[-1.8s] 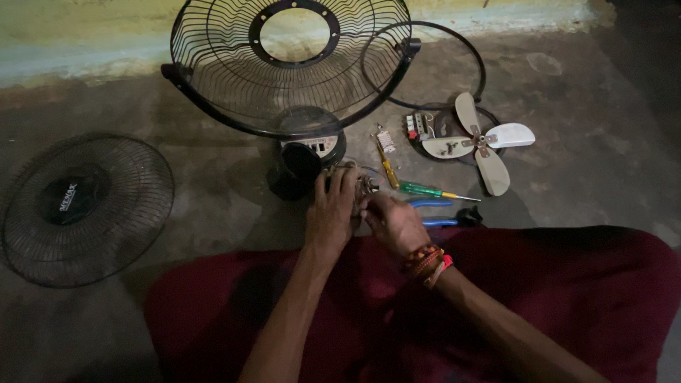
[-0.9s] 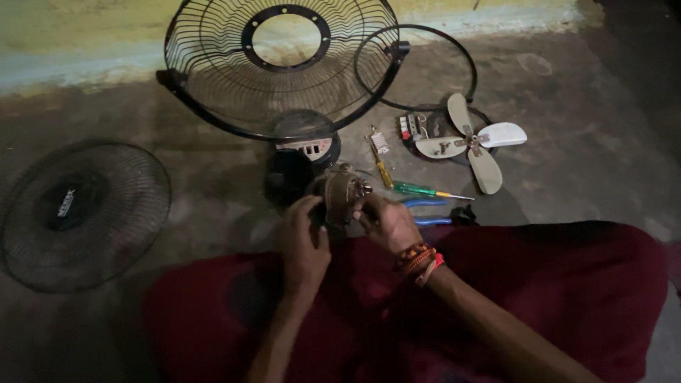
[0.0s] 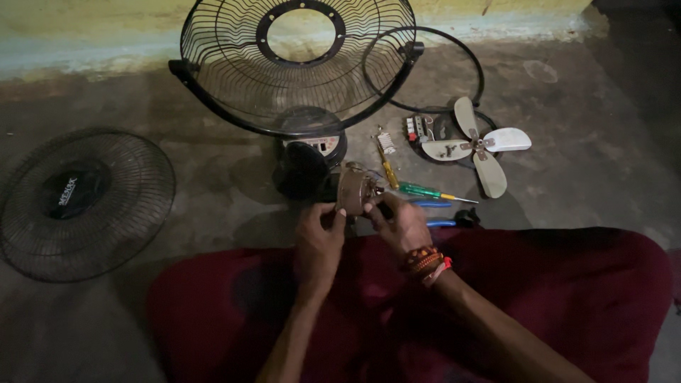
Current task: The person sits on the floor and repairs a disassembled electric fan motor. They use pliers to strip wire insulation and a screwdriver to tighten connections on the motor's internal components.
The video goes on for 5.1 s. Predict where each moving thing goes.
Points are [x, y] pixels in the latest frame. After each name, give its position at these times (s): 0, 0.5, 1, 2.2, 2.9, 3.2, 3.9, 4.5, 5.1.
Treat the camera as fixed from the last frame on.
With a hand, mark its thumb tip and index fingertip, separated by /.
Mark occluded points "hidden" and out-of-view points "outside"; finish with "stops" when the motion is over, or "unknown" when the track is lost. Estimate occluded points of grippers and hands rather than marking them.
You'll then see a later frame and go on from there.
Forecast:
left hand: [343, 213]/[333, 210] [342, 209]/[326, 199] [343, 209]/[329, 199] [358, 192]/[337, 214] [361, 190]/[338, 210] stops

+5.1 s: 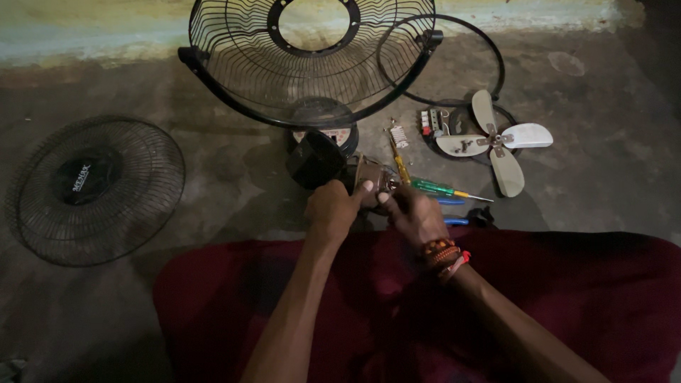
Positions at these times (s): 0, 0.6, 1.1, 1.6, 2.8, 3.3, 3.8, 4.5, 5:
long thin metal bolt: hidden hidden hidden hidden hidden hidden [329, 187] [295, 190] [299, 186]
left hand: [371, 184]/[345, 202] [369, 185]/[348, 208] [368, 184]/[349, 206] [371, 182]/[346, 200] [371, 182]/[346, 200] [339, 184]/[340, 188] [316, 182]/[327, 185] [278, 191]/[288, 193] [284, 183]/[298, 188]
right hand: [383, 197]/[390, 193] [383, 197]/[389, 196] [384, 195]/[389, 192] [383, 196]/[391, 191] [389, 199]/[392, 190] [387, 202]/[389, 192] [381, 194]/[386, 188] [316, 196]/[318, 185] [325, 188]/[325, 178]

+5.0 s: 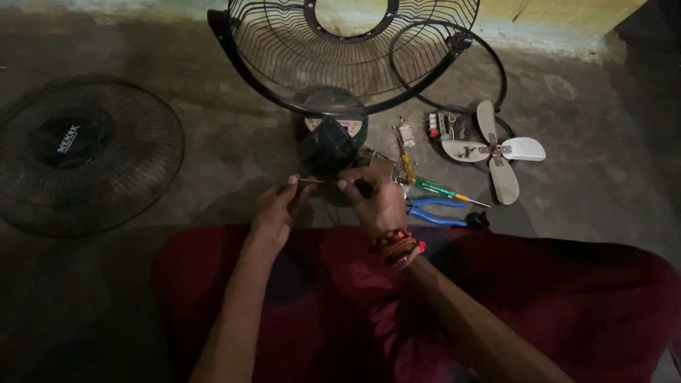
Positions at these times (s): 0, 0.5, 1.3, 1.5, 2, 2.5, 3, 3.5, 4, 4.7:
metal fan motor: [381, 171] [381, 171] [381, 171] [381, 171] [381, 171] [381, 171] [381, 171] [381, 171] [389, 188] [387, 192]
long thin metal bolt: [309, 181] [325, 180] [335, 179] [336, 183] [341, 190] [412, 181] [497, 160] [485, 164] [476, 168] [483, 172]
left hand: [295, 177]/[307, 183] [304, 183]/[312, 179] [314, 186]/[321, 184] [315, 190]/[321, 186] [321, 194]/[329, 189] [391, 180]/[396, 176] [468, 165]/[467, 164] [442, 152]/[454, 144] [397, 160]/[395, 153] [392, 166]/[395, 163]
right hand: [343, 184]/[343, 175] [352, 177]/[352, 167] [359, 171]/[360, 171] [358, 174]/[360, 173] [366, 179]/[369, 191] [432, 170]/[434, 202] [504, 161]/[496, 170] [493, 164]/[482, 177] [464, 178]/[467, 177] [431, 228]/[434, 194]

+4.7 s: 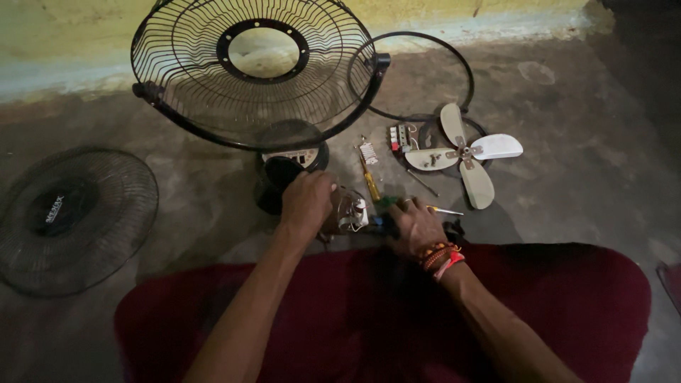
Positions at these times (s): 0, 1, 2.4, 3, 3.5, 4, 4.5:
metal fan motor: [340, 211] [341, 209] [315, 217] [314, 216] [319, 207] [343, 208] [342, 209]
blue-handled pliers: [385, 224] [389, 234] [372, 237] [376, 221] [377, 210] stops
left hand: [330, 187]/[334, 184] [341, 243]/[359, 183] [331, 198]/[322, 179] [330, 243]/[323, 186] [333, 232]/[326, 182] [358, 213]/[354, 196] [343, 211]/[358, 200]
right hand: [390, 241]/[388, 206] [378, 246]/[387, 203] [378, 231]/[353, 219] [383, 230]/[365, 210] [390, 226]/[382, 223] [387, 226]/[374, 208] [389, 229]/[377, 213]

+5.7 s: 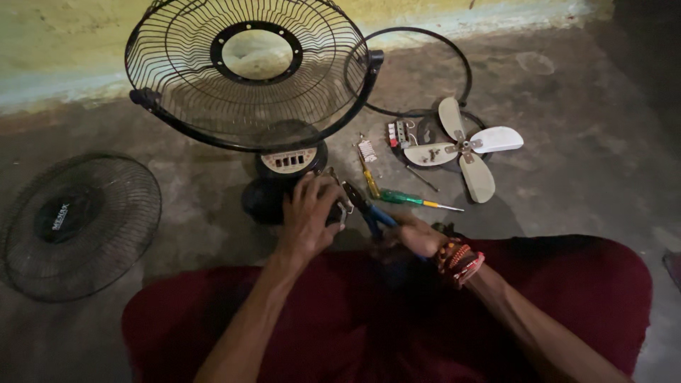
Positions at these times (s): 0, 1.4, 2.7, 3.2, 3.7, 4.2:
metal fan motor: [330, 207] [329, 207] [338, 193] [335, 196] [335, 195] [342, 193]
blue-handled pliers: [373, 214] [379, 222] [374, 209] [367, 212] [369, 209] [399, 210]
left hand: [341, 229]/[341, 196] [342, 209]/[333, 171] [349, 202]/[339, 166] [348, 199]/[339, 164] [349, 196]/[337, 161] [352, 198]/[344, 168]
right hand: [389, 236]/[374, 213] [395, 239]/[378, 218] [395, 233]/[394, 220] [386, 231]/[388, 219] [393, 230]/[393, 207] [421, 232]/[417, 224]

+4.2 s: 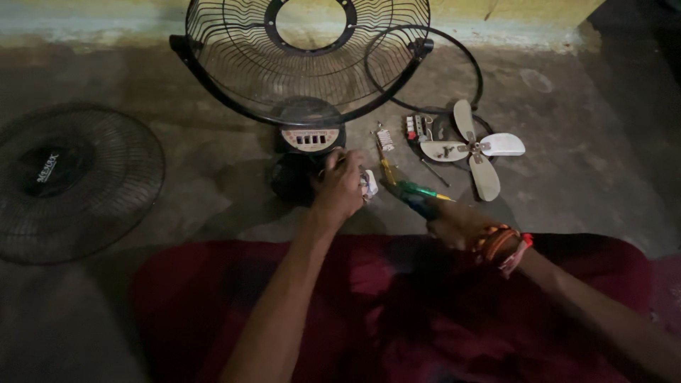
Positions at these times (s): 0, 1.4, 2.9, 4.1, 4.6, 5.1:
blue-handled pliers: [418, 203] [440, 216] stops
left hand: [363, 190]/[360, 159] [358, 198]/[345, 140] [354, 198]/[339, 152] stops
right hand: [430, 227]/[423, 220] [365, 181]/[369, 179] [367, 182]/[371, 177] [363, 180]/[371, 176] [367, 182]/[369, 174] [369, 179]/[371, 175]

